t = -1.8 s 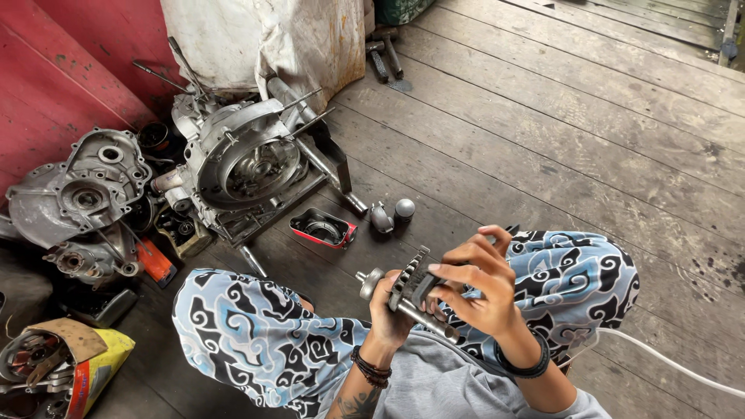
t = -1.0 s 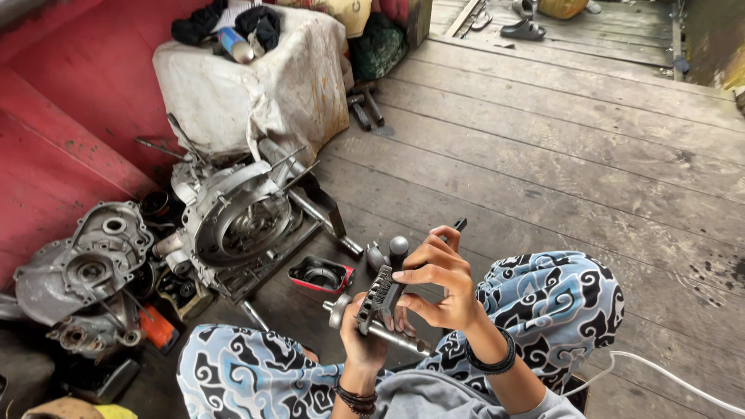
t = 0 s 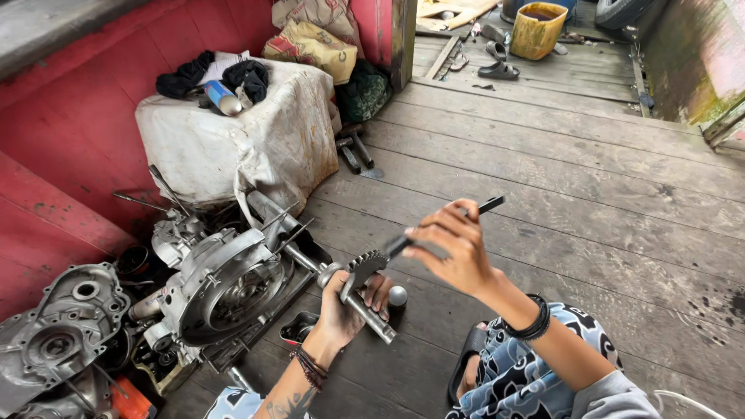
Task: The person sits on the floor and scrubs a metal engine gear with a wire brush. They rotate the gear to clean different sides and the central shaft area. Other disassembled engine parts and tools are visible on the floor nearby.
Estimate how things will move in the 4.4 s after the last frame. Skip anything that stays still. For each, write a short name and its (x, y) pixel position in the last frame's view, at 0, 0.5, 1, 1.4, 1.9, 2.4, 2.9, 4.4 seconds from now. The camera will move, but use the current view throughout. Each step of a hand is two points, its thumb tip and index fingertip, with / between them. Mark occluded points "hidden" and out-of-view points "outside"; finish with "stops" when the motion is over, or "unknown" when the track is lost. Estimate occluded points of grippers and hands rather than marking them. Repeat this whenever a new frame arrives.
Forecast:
toothed metal sector gear with shaft: (356, 283) (350, 255) (365, 264) (361, 271) (367, 276) (362, 260) (369, 268) (367, 264)
black-handled wire brush: (440, 227) (413, 237) (391, 254) (392, 248) (399, 240) (400, 241) (397, 244) (396, 235)
left hand: (356, 273)/(363, 302) (371, 260)/(356, 246) (375, 279)/(357, 262) (368, 295)/(353, 274) (373, 300)/(359, 286) (373, 274)/(363, 257) (378, 287)/(369, 258) (372, 276)/(366, 271)
right hand: (402, 248)/(409, 235) (409, 238)/(402, 230) (380, 260)/(378, 259) (383, 251)/(382, 251) (382, 245)/(381, 247) (383, 251)/(383, 249) (377, 257)/(380, 255) (378, 247)/(377, 244)

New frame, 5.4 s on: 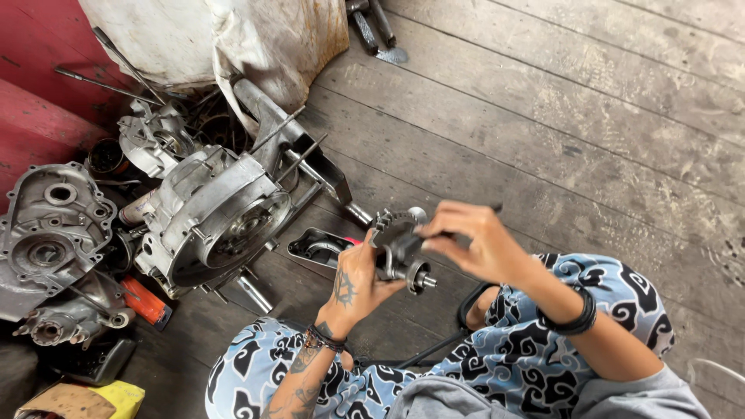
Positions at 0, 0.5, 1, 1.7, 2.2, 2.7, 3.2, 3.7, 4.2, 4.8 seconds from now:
toothed metal sector gear with shaft: (399, 250) (397, 257) (402, 263) (409, 273) (418, 279) (409, 272) (410, 274) (399, 264) (381, 252) (403, 272)
black-handled wire brush: (445, 230) (453, 239) (456, 225) (465, 232) (473, 227) (471, 244) (471, 249) (467, 241) (487, 233) (456, 231)
left hand: (414, 275)/(387, 247) (413, 278)/(390, 265) (416, 290)/(395, 275) (418, 295)/(400, 282) (425, 306)/(408, 288) (417, 289)/(403, 276) (419, 297)/(403, 278) (415, 287)/(399, 268) (399, 276)/(381, 262) (424, 280)/(411, 264)
right hand: (422, 245)/(424, 245) (421, 247)/(424, 246) (432, 230)/(432, 230) (436, 251)/(440, 252) (441, 236)/(441, 236) (438, 261)/(446, 259) (436, 265)/(448, 266) (433, 252)/(443, 253) (455, 245)/(460, 238) (413, 259)/(422, 247)

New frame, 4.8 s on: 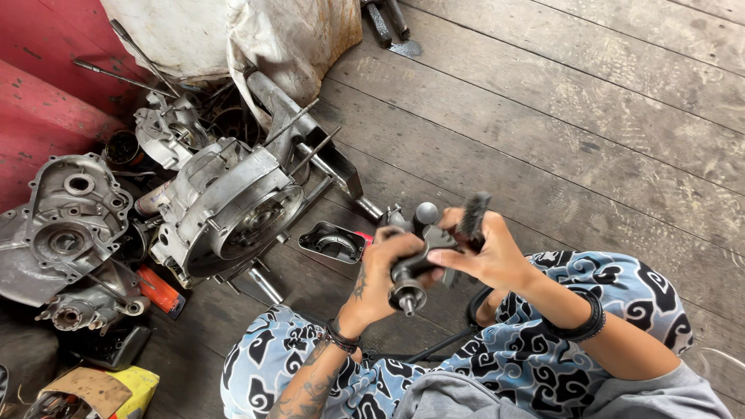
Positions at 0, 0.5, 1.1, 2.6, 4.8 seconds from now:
toothed metal sector gear with shaft: (417, 268) (428, 227) (410, 256) (393, 254) (370, 249)
black-handled wire brush: (471, 227) (487, 265) (476, 219) (461, 244) hidden
left hand: (438, 276)/(425, 260) (379, 211)/(420, 214) (374, 201)/(394, 240) (344, 199)/(374, 237) (334, 197)/(350, 236)
right hand: (427, 255)/(437, 243) (447, 264)/(445, 266) (421, 264)/(426, 237) (410, 302)/(438, 269) unknown

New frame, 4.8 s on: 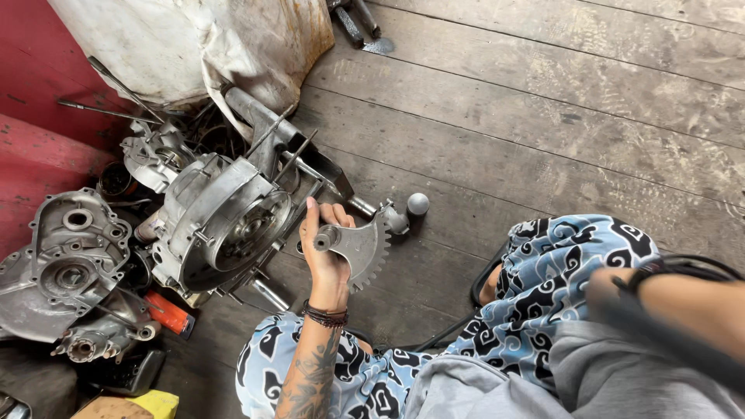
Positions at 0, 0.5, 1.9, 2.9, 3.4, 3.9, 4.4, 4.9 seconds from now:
toothed metal sector gear with shaft: (355, 247) (372, 247) (391, 250) (410, 251) (436, 232) (411, 229) (411, 239) (412, 238)
black-handled wire brush: hidden (439, 163) (444, 177) (414, 211) (438, 180) (468, 183) (474, 187) (480, 181)
left hand: (314, 201)/(334, 236) (328, 201)/(353, 234) (356, 198)/(375, 232) (370, 203)/(393, 222) (439, 237)/(434, 253) (409, 236)/(405, 235) (408, 244)/(405, 242) (414, 249)/(407, 245)

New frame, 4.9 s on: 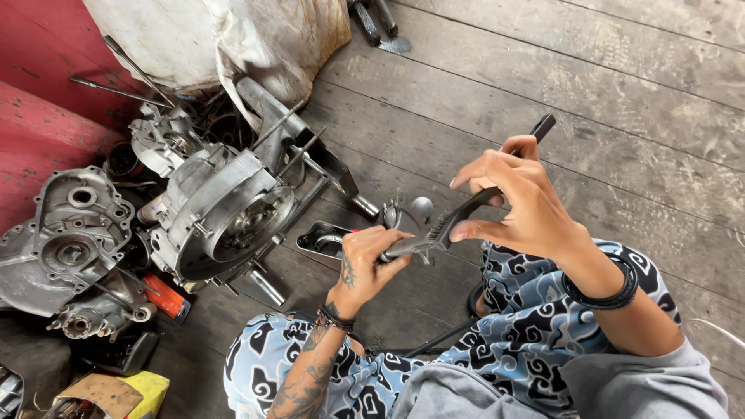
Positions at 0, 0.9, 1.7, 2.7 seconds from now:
toothed metal sector gear with shaft: (414, 242) (401, 226) stops
black-handled wire brush: (489, 190) (520, 169) (493, 184) (493, 181)
left hand: (416, 253)/(409, 248) (407, 232)/(392, 241) (401, 236)/(387, 237) (397, 236)/(383, 231)
right hand: (442, 252)/(466, 208) (428, 212)/(451, 181) (421, 225)/(442, 189) (424, 217)/(445, 178)

